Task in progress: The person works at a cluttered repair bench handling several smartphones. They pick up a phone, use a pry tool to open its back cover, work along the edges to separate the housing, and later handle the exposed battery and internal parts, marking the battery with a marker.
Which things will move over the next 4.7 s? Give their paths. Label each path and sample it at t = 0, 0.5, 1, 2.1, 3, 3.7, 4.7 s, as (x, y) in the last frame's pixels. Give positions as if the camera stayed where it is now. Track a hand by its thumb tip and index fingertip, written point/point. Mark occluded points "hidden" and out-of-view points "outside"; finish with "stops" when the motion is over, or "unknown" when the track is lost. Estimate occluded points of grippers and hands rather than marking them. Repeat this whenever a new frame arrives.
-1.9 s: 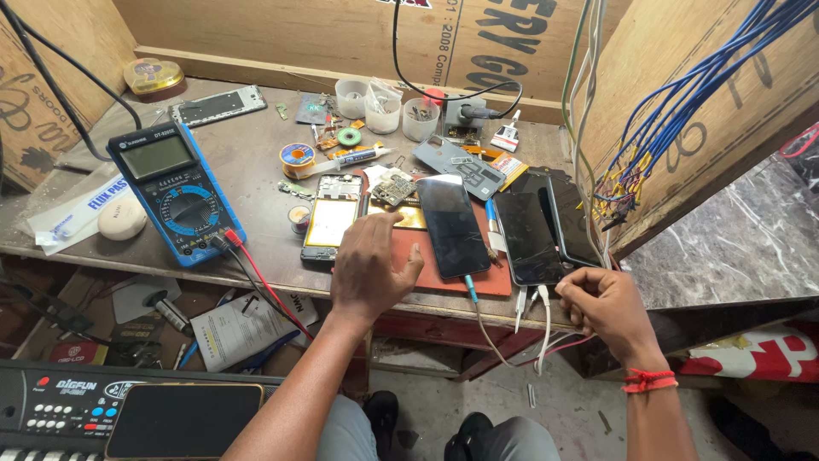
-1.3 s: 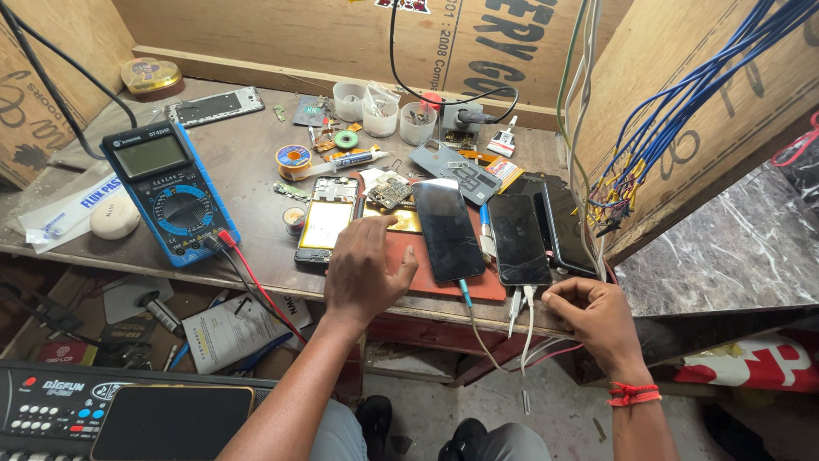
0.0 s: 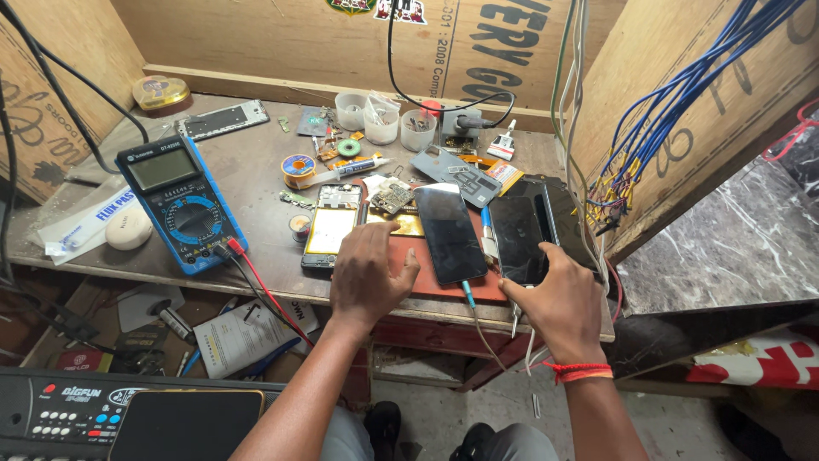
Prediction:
cracked black smartphone: (553, 215) (553, 215) (553, 215) (553, 215) (553, 215) (547, 210) (538, 184)
silver-edged smartphone with white cable: (520, 238) (526, 232) (543, 249) (565, 226) stops
left hand: (410, 256)/(394, 228) (412, 256)/(396, 227) (412, 256)/(396, 227) (412, 254)/(397, 228) (495, 237)/(485, 234) (519, 217)/(522, 228) (514, 193)/(503, 187)
right hand: (503, 281)/(542, 245) (520, 272)/(540, 249) (564, 279)/(579, 258) (575, 254)/(594, 244) (553, 252)/(578, 249) (549, 258)/(574, 253) (548, 259)/(574, 254)

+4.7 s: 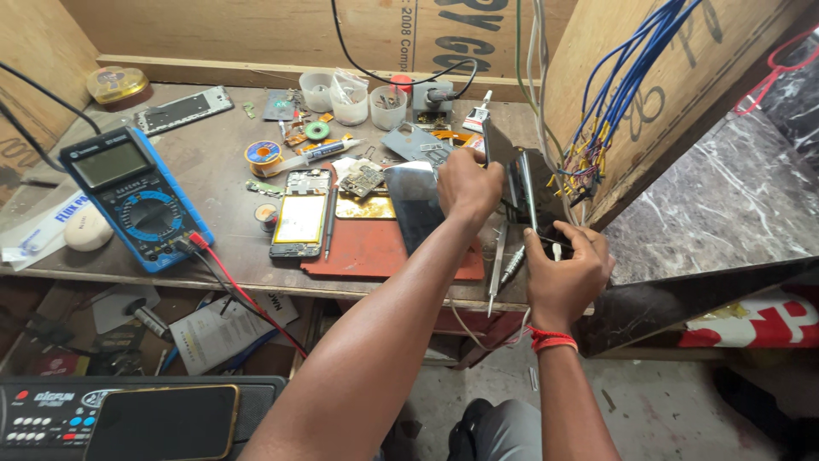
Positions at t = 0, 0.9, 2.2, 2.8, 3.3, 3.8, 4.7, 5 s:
cracked black smartphone: (500, 156) (395, 192) (380, 182) stops
black smartphone with teal-tipped cable: (417, 205) (417, 205) (482, 180) (481, 167) (482, 173) (464, 177) (531, 207) (546, 202)
left hand: (493, 168)/(483, 162) (369, 213)/(372, 196) (357, 207)/(360, 188) (360, 207)/(363, 188) stops
right hand: (530, 234)/(557, 227) (536, 228)/(555, 223) (472, 206)/(507, 186) (475, 192)/(509, 170) (467, 199)/(508, 168) (456, 205)/(497, 175) (517, 241)/(557, 213) (538, 239)/(572, 210)

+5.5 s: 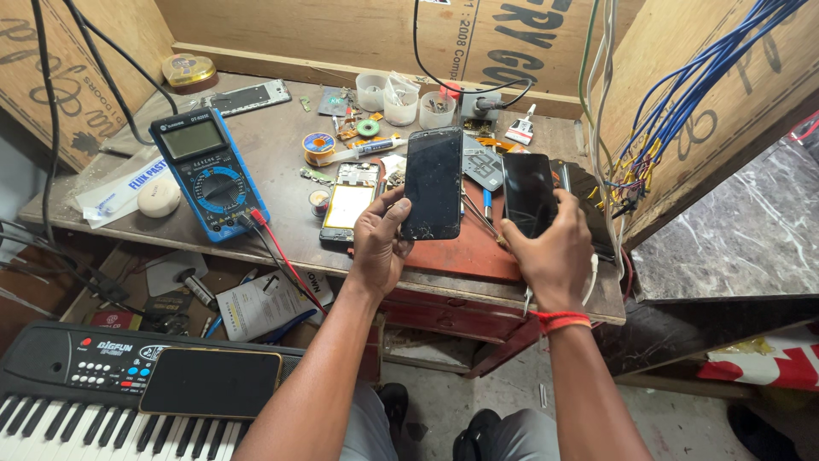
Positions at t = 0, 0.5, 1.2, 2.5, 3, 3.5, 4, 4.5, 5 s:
grey phone back cover: (481, 163) (481, 163) (481, 163) (478, 159) (474, 156) (472, 151) (469, 151) (458, 140) (500, 154)
right hand: (505, 222)/(558, 193) (504, 208)/(546, 185) (503, 210)/(548, 192) (490, 189)/(505, 154) (485, 188)/(501, 155) (480, 182)/(501, 151) (476, 182)/(505, 176) (463, 173)/(491, 166) (509, 183)/(548, 172)

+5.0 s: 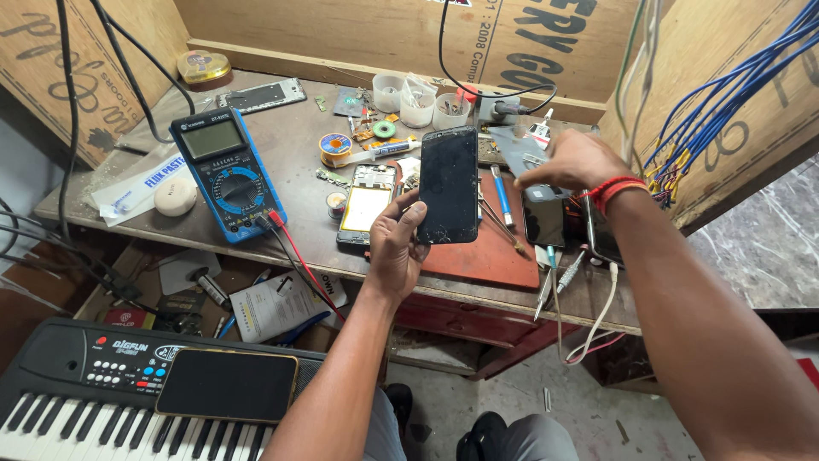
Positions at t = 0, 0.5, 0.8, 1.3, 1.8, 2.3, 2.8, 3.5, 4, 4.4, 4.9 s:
cracked black smartphone: (448, 186) (449, 186) (448, 185) (448, 187) (445, 184) (451, 187) (463, 194) (337, 136) (338, 165) (334, 166) (331, 167)
grey phone back cover: (526, 161) (559, 162) (537, 172) (532, 175) (539, 180) stops
bunch of tools with blue-handled tweezers and brush: (500, 206) (500, 206) (500, 206) (500, 206) (501, 196) (519, 189) (498, 216) (429, 196) (422, 194) (413, 191) (395, 191)
left hand: (420, 207)/(423, 190) (421, 205)/(423, 188) (420, 205)/(424, 189) (420, 207)/(422, 189) (418, 207)/(420, 191) (424, 207)/(425, 189) (438, 210)/(440, 195) (316, 166)/(320, 151) (317, 190)/(321, 178) stops
right hand: (524, 188)/(563, 178) (540, 178)/(582, 181) (527, 189)/(566, 184) (519, 198)/(554, 188) (504, 203)/(512, 190) (512, 196)/(520, 195) (496, 230)/(507, 213) (429, 213)/(424, 209) (408, 204)/(407, 204) (401, 205)/(401, 202) (386, 205)/(388, 203)

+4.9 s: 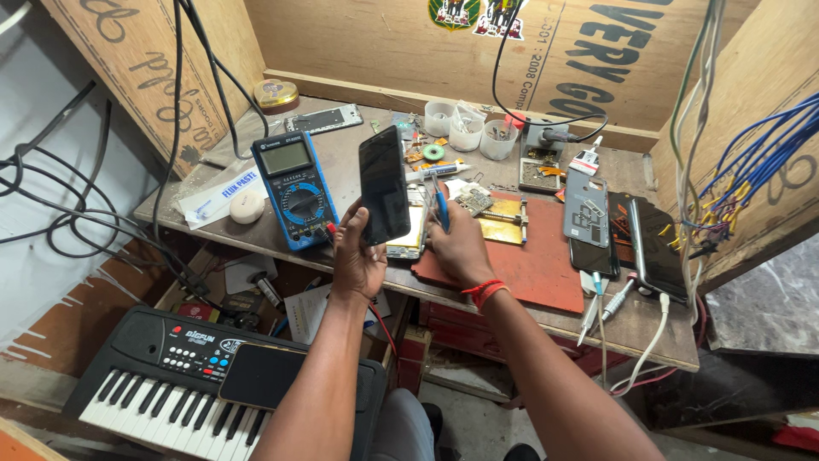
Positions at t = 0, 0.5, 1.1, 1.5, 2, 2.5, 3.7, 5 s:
bunch of tools with blue-handled tweezers and brush: (442, 210) (429, 203) (434, 208) (420, 207) stops
gold PCB holder with circuit board: (493, 216) (493, 216) (493, 216) (493, 216) (493, 216) (493, 216) (493, 216) (469, 199)
right hand: (430, 223)/(433, 221) (418, 216)/(417, 214) (427, 222)/(423, 218) (420, 218)/(416, 206) (428, 220)/(421, 212) (497, 283)/(501, 282) (556, 305)/(560, 290) (484, 223)/(500, 200)

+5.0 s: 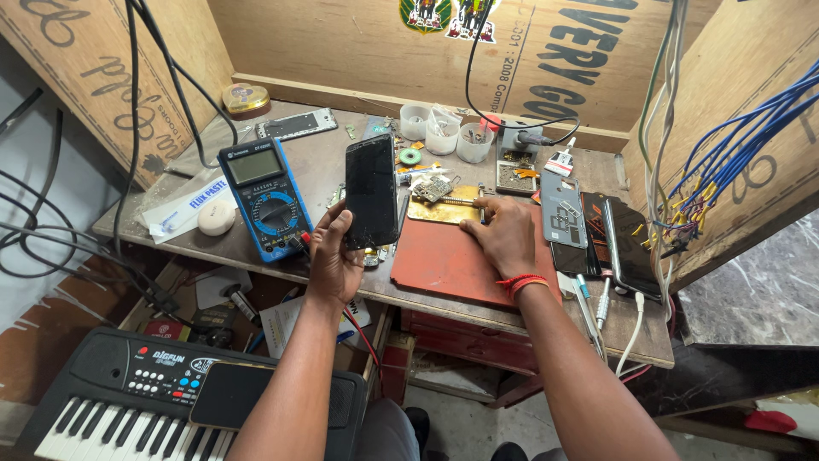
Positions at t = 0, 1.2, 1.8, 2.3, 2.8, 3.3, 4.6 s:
cracked black smartphone: (371, 191) (471, 220) (468, 224) (455, 222) (457, 214) (451, 215) (447, 220)
left hand: (347, 214)/(352, 199) (450, 245)/(444, 222) (475, 268)/(444, 215) (459, 237)/(457, 218) (466, 230)/(450, 216) (468, 231)/(442, 211) (474, 239)/(435, 218)
right hand: (463, 226)/(478, 202) (494, 240)/(489, 226) (485, 251)/(480, 231) (478, 270)/(468, 236) (481, 275)/(470, 236) (483, 274)/(471, 237) (477, 268)/(476, 247)

